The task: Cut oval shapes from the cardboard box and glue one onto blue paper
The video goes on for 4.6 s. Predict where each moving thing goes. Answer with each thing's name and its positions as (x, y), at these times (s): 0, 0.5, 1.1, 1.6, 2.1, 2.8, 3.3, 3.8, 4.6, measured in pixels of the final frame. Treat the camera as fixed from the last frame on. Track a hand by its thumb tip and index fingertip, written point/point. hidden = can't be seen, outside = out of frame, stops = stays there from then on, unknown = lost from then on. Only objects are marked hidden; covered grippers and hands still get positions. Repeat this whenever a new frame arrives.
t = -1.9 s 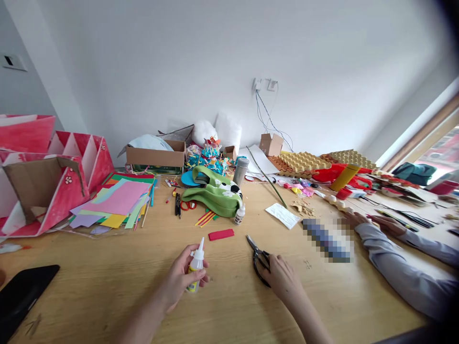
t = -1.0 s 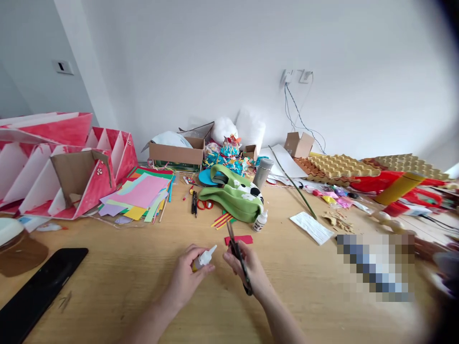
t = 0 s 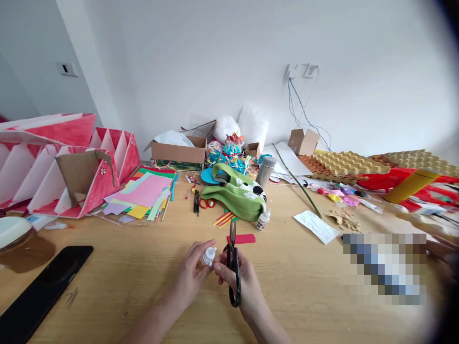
glue bottle with yellow label: (207, 257) (210, 256) (211, 261) (211, 266) (209, 267) (207, 276) (208, 272) (211, 270) (222, 290)
large black scissors: (233, 265) (232, 265) (234, 266) (249, 261) (242, 271) (247, 268) (235, 276) (237, 282) (250, 303)
left hand: (212, 264)/(216, 246) (209, 264)/(211, 251) (215, 270)/(220, 252) (217, 274)/(221, 263) (217, 272)/(221, 264) (215, 265)/(219, 265) (215, 269)/(222, 263) (219, 279)/(226, 269) (230, 296)/(238, 289)
right hand: (212, 268)/(222, 261) (213, 265)/(221, 261) (217, 262)/(222, 260) (227, 262)/(234, 252) (219, 275)/(226, 261) (232, 263)/(238, 266) (227, 278)/(236, 272) (230, 282)/(237, 278) (243, 293)/(250, 302)

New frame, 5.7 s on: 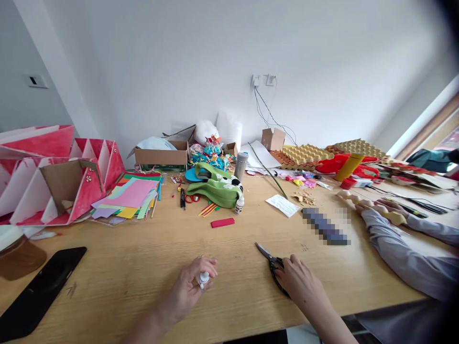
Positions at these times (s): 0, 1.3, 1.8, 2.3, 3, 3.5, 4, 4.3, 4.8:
glue bottle with yellow label: (204, 280) (201, 269) (201, 269) (196, 265) (201, 263) (202, 263) (201, 261) (197, 259) (192, 258)
left hand: (212, 281)/(213, 282) (213, 279)/(211, 261) (207, 277)/(211, 263) (207, 277)/(205, 257) (209, 269)/(209, 253) (210, 269)/(211, 254) (207, 271)/(208, 250) (206, 266)/(203, 252) (203, 262)/(197, 250)
right hand: (281, 268)/(283, 272) (219, 276)/(207, 280) (212, 267)/(211, 278) (215, 265)/(214, 277) (211, 265)/(211, 277) (211, 263)/(212, 276) (212, 261)/(210, 272) (212, 265)/(206, 275) (217, 265)/(214, 268)

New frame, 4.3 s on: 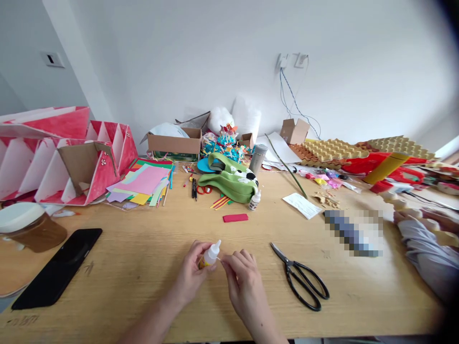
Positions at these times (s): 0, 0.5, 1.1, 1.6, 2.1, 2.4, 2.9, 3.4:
glue bottle with yellow label: (210, 255) (205, 253) (211, 267) (214, 265) (215, 267) (213, 266) (215, 254) (276, 194)
left hand: (220, 264)/(217, 248) (217, 259)/(210, 245) (217, 263)/(223, 261) (220, 268)/(224, 271) (220, 267)/(221, 275) (217, 266)/(217, 277) (222, 261)/(224, 252) (215, 250)/(213, 228)
right hand: (227, 264)/(220, 274) (233, 265)/(229, 267) (239, 249)/(230, 248) (228, 253)/(219, 249) (225, 252)/(225, 257) (224, 252)/(223, 258) (216, 256)/(215, 249) (281, 186)/(281, 191)

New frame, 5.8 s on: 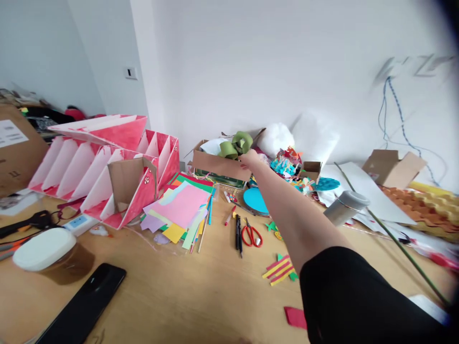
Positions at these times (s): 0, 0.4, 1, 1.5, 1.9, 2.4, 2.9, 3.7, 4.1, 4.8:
red and yellow striped paper piece: (280, 269) (280, 269) (280, 269) (277, 278) (247, 324) outside outside (276, 314) (287, 271) (287, 271)

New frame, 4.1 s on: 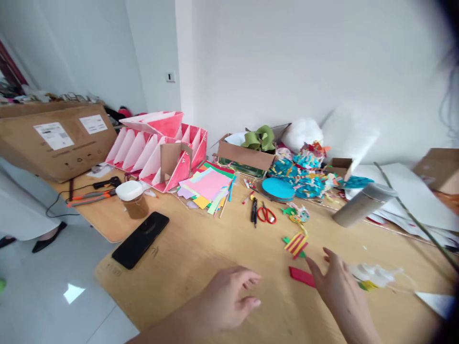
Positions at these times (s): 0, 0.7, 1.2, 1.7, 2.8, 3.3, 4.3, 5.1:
stack of colored paper sheets: (209, 188) (209, 188) (209, 188) (209, 186) (212, 173) (212, 172) (214, 170) (216, 171)
left hand: (250, 299)/(255, 277) (134, 257)/(131, 234) (178, 229)/(181, 208) (197, 205)/(207, 196) (198, 187)/(195, 184) (196, 183)/(192, 180) (198, 175)/(196, 173) (199, 176)/(196, 174)
right hand: (304, 253)/(317, 250) (241, 248)/(243, 245) (223, 209)/(219, 207) (227, 213)/(224, 211) (211, 202)/(212, 202) (196, 209)/(196, 202) (189, 200)/(190, 195) (203, 193)/(205, 189)

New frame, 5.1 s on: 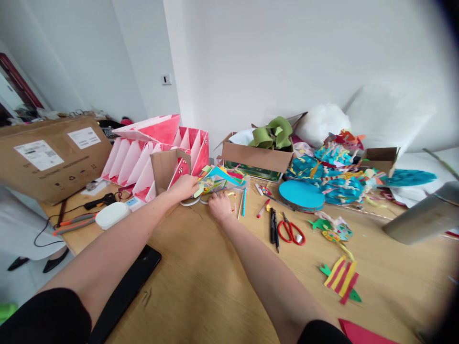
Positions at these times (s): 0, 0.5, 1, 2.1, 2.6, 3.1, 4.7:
red and yellow striped paper piece: (342, 279) (342, 279) (342, 279) (342, 279) (342, 279) (342, 279) (333, 265)
stack of colored paper sheets: (221, 180) (222, 180) (221, 181) (212, 224) (210, 232) (209, 228) (212, 225)
pink paper sheet: hidden hidden hidden (207, 222) (204, 230) (204, 228) (189, 211)
curved yellow paper strip: hidden hidden hidden (268, 209) (269, 247) stops
left hand: (200, 188)/(196, 185) (203, 191)/(199, 188) (203, 192)/(200, 188) (193, 258)/(206, 247) (199, 279)/(199, 247) (189, 263)/(192, 239) (182, 227)/(184, 226)
right hand: (208, 207)/(210, 201) (206, 208)/(209, 203) (198, 214)/(197, 203) (258, 238)/(254, 239) (216, 246)/(221, 238) (210, 247)/(217, 239) (315, 263)/(313, 258)

